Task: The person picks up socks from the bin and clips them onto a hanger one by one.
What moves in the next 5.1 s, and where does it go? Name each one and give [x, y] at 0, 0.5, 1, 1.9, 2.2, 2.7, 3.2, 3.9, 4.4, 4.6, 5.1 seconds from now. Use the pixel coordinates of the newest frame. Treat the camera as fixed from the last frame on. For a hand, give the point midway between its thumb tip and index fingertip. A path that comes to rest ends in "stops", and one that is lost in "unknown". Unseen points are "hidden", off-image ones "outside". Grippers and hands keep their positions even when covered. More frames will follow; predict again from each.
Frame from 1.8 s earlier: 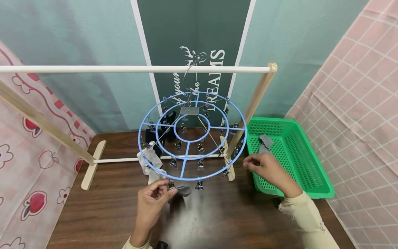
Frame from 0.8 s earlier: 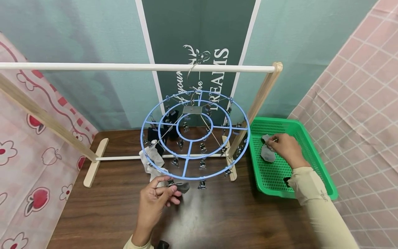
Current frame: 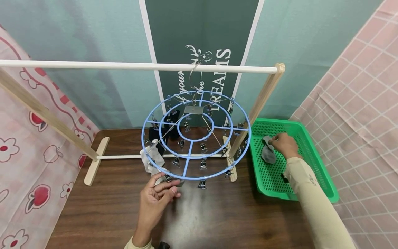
left hand: [174, 183] [173, 183] [173, 183] [170, 186] [177, 191] [179, 184] [183, 183] [189, 183] [196, 185] [198, 188] [200, 193]
right hand: [276, 144] [275, 149] [276, 149] [274, 146] [274, 147] [275, 148] [277, 147] [271, 149] [273, 149] [271, 145] [268, 145]

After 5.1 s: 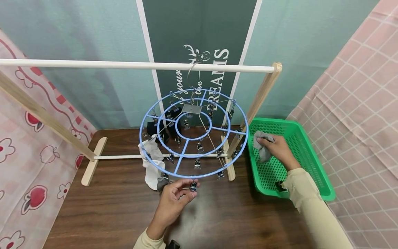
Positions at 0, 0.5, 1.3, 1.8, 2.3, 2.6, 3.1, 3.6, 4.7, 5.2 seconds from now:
gray sock: [262, 147] [264, 154] [245, 173] [235, 184] [220, 193] [214, 195] [206, 198] [203, 199] stops
right hand: [266, 143] [267, 141] [254, 168] [241, 186] [229, 194] [223, 196] [216, 198] [212, 199] [208, 197] [208, 198]

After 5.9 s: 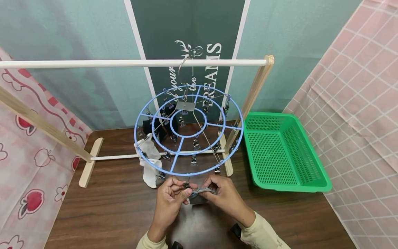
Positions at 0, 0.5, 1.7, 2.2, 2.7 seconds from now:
gray sock: [198, 195] [197, 196] [193, 192] [191, 188] [191, 188]
left hand: [191, 191] [191, 190] [179, 193] [169, 193] [162, 190]
right hand: [205, 194] [205, 195] [210, 195] [219, 190] [228, 179]

